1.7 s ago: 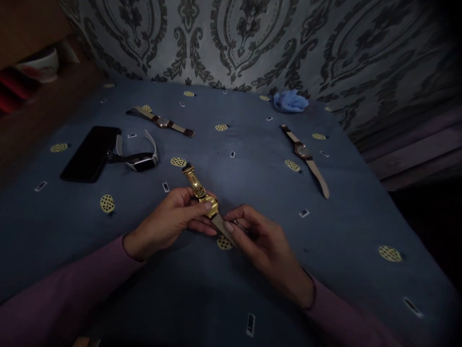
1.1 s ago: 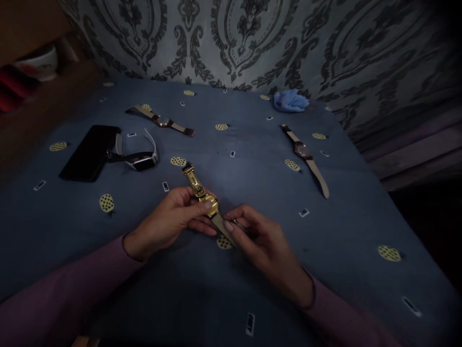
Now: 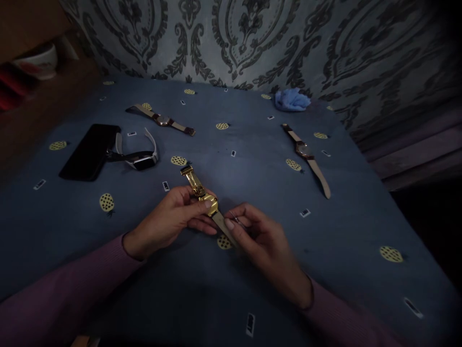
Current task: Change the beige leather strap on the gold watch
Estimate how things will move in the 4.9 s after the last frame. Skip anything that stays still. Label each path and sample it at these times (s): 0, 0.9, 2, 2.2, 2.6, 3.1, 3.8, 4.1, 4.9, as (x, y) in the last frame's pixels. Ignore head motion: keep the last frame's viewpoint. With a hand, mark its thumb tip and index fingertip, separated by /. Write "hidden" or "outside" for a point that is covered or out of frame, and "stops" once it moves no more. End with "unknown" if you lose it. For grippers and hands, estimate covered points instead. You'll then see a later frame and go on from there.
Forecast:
beige leather strap: (225, 228) (225, 228) (223, 229) (228, 234) (223, 224) (221, 224) (219, 224) (220, 224) (221, 220)
small metal strap tool: (240, 223) (240, 223) (236, 221) (236, 211) (236, 240) (237, 221) (232, 220) stops
left hand: (222, 202)/(217, 202) (221, 200)/(215, 204) (217, 201)/(206, 210) (217, 200)/(208, 208) (212, 197)/(208, 207) (211, 197)/(211, 205) (212, 196)/(213, 206) (212, 195)/(213, 205) (213, 193)/(212, 200)
right hand: (225, 219)/(225, 226) (223, 218)/(227, 225) (221, 219)/(222, 223) (234, 211)/(230, 213) (233, 238)/(225, 243) (220, 218)/(228, 223) (215, 221)/(222, 229) (215, 220)/(224, 229) (215, 214)/(224, 224)

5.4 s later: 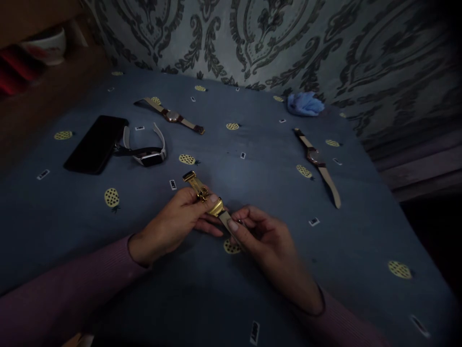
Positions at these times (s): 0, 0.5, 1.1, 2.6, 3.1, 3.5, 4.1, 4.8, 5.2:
beige leather strap: (230, 225) (229, 224) (228, 228) (230, 235) (229, 235) stops
small metal strap tool: (243, 223) (242, 223) (240, 226) (227, 220) stops
right hand: (225, 220)/(232, 231) (224, 221)/(231, 231) (218, 226)/(229, 232) (228, 220)/(229, 226) (226, 220)/(227, 232) (225, 218)/(224, 220) (224, 217)/(225, 226) (222, 217)/(224, 228) (223, 220)/(222, 232)

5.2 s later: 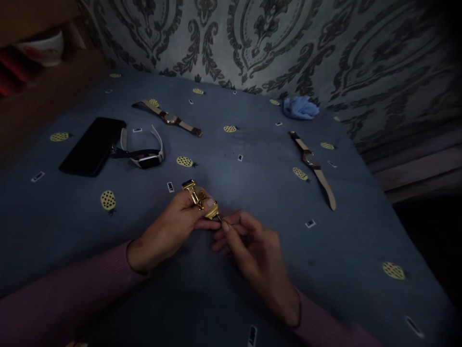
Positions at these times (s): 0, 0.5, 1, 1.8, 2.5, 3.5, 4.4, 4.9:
beige leather strap: (224, 235) (224, 236) (226, 234) (226, 230) (226, 232) (227, 231) (230, 229) (235, 246)
small metal strap tool: (222, 221) (222, 220) (224, 219) (226, 219) (226, 220) (227, 222) (230, 217) (240, 224)
left hand: (217, 198)/(214, 205) (217, 199)/(213, 205) (219, 199)/(215, 207) (228, 202)/(218, 210) (230, 212)/(220, 212) (228, 214)/(219, 212) (232, 202)/(219, 210) (228, 199)/(217, 208)
right hand: (221, 223)/(219, 235) (221, 222)/(219, 234) (222, 222)/(222, 233) (224, 218)/(225, 232) (223, 220)/(224, 232) (225, 223)/(226, 237) (231, 218)/(230, 229) (227, 224)/(227, 235)

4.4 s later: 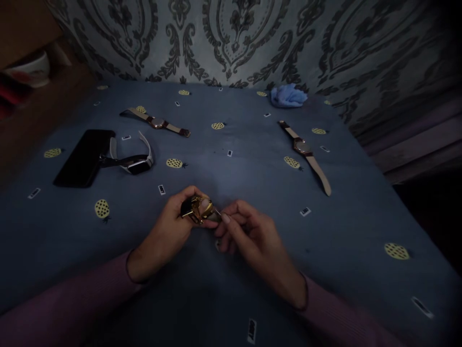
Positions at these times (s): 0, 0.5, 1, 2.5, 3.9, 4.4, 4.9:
beige leather strap: (219, 225) (224, 241) (220, 221) (227, 226) stops
small metal strap tool: (219, 213) (231, 219) (231, 219) (239, 219) stops
right hand: (220, 214)/(221, 225) (218, 220)/(219, 231) (218, 218)/(222, 229) (222, 217)/(230, 229) stops

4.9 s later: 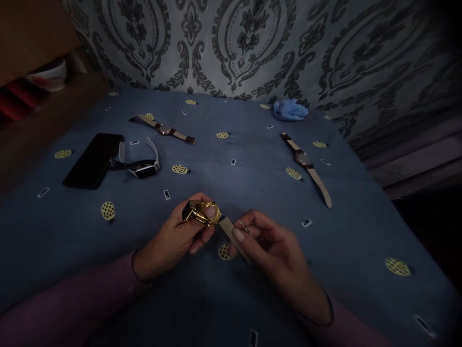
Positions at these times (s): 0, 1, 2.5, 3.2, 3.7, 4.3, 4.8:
left hand: (218, 204)/(213, 216) (220, 205)/(220, 220) (222, 207)/(220, 221) (220, 206)/(220, 221) (223, 207)/(221, 221) (225, 209)/(222, 222) (228, 214)/(231, 222)
right hand: (230, 227)/(236, 237) (229, 228)/(234, 239) (230, 231)/(222, 223) (237, 229)/(225, 216) (236, 230)/(228, 221) (234, 234)/(224, 224) (233, 236)/(223, 225)

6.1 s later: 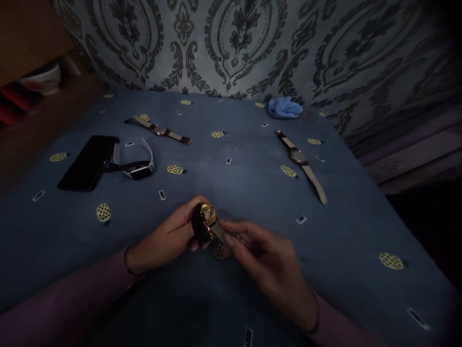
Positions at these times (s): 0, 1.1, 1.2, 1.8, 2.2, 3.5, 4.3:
beige leather strap: (222, 236) (223, 239) (223, 241) (223, 258) (221, 263) (222, 265) (226, 256)
small metal strap tool: (238, 238) (233, 238) (233, 238) (239, 256) hidden (225, 234) (223, 236)
left hand: (217, 211)/(211, 225) (219, 226)/(209, 223) (219, 227)/(209, 224) (217, 226)/(208, 225) (220, 234)/(211, 232) (215, 232)/(208, 235) (217, 223)/(211, 237)
right hand: (225, 237)/(215, 229) (219, 237)/(214, 237) (219, 238)/(215, 238) (209, 258)/(208, 244) (202, 216)/(199, 233) (224, 230)/(222, 244) (212, 237)/(222, 250)

